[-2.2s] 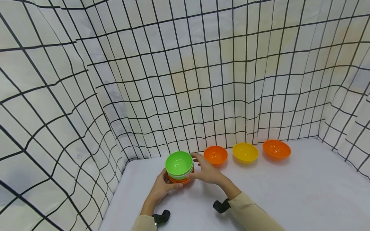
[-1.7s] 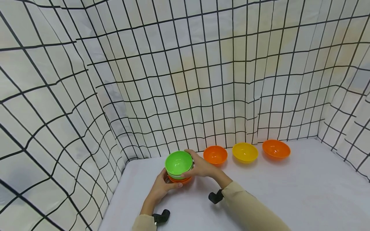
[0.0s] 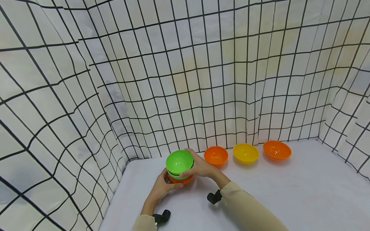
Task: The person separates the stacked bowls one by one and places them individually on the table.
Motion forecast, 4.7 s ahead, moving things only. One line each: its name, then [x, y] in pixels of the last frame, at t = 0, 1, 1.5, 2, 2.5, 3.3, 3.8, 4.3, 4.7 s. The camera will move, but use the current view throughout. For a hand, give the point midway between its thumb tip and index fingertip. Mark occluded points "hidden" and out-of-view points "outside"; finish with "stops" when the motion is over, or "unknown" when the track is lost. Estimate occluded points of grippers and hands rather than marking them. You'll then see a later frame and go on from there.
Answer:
green plastic bowl: [180, 162] [190, 155] [202, 157] [222, 163] [241, 167] [269, 173] [282, 173] [289, 173] [293, 172]
right hand: [174, 160] [184, 154] [197, 156] [217, 162] [236, 166] [261, 172] [276, 172] [284, 172] [288, 171]

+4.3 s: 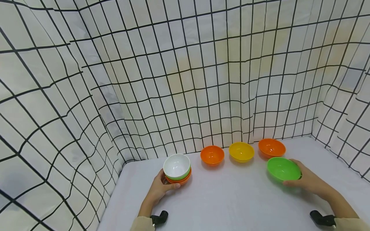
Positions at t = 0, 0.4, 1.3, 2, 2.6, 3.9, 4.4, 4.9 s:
right hand: [278, 169] [283, 168] [284, 167] [278, 159] [228, 164] [173, 164] stops

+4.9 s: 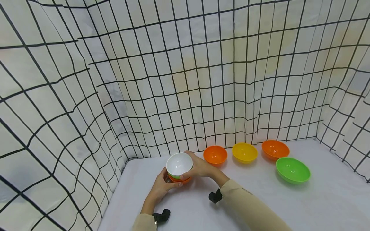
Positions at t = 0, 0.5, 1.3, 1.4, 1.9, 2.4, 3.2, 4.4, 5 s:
white plastic bowl: [179, 164] [180, 162] [188, 155] [190, 155] [202, 156] [214, 160] [230, 164] [252, 175] [255, 174]
right hand: [174, 164] [175, 161] [182, 155] [184, 155] [196, 156] [208, 159] [224, 164] [244, 173] [248, 174]

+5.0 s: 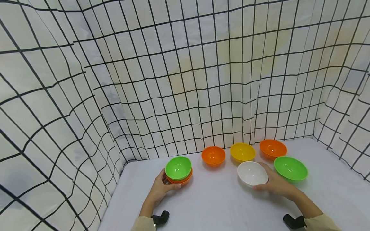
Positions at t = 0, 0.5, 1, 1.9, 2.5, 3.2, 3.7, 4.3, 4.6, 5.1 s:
right hand: [246, 173] [248, 172] [249, 172] [242, 165] [211, 165] [184, 168] [176, 167] stops

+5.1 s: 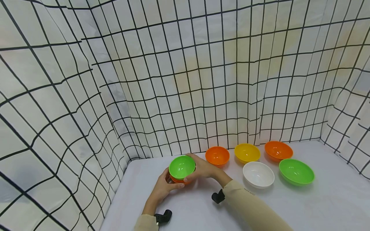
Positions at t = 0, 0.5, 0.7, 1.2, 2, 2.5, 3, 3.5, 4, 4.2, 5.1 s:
green plastic bowl: [182, 167] [183, 165] [185, 163] [192, 161] [207, 169] [213, 177] [218, 180] [219, 180] stops
right hand: [178, 165] [179, 163] [180, 162] [187, 159] [202, 168] [208, 176] [212, 179] [213, 178] [215, 177] stops

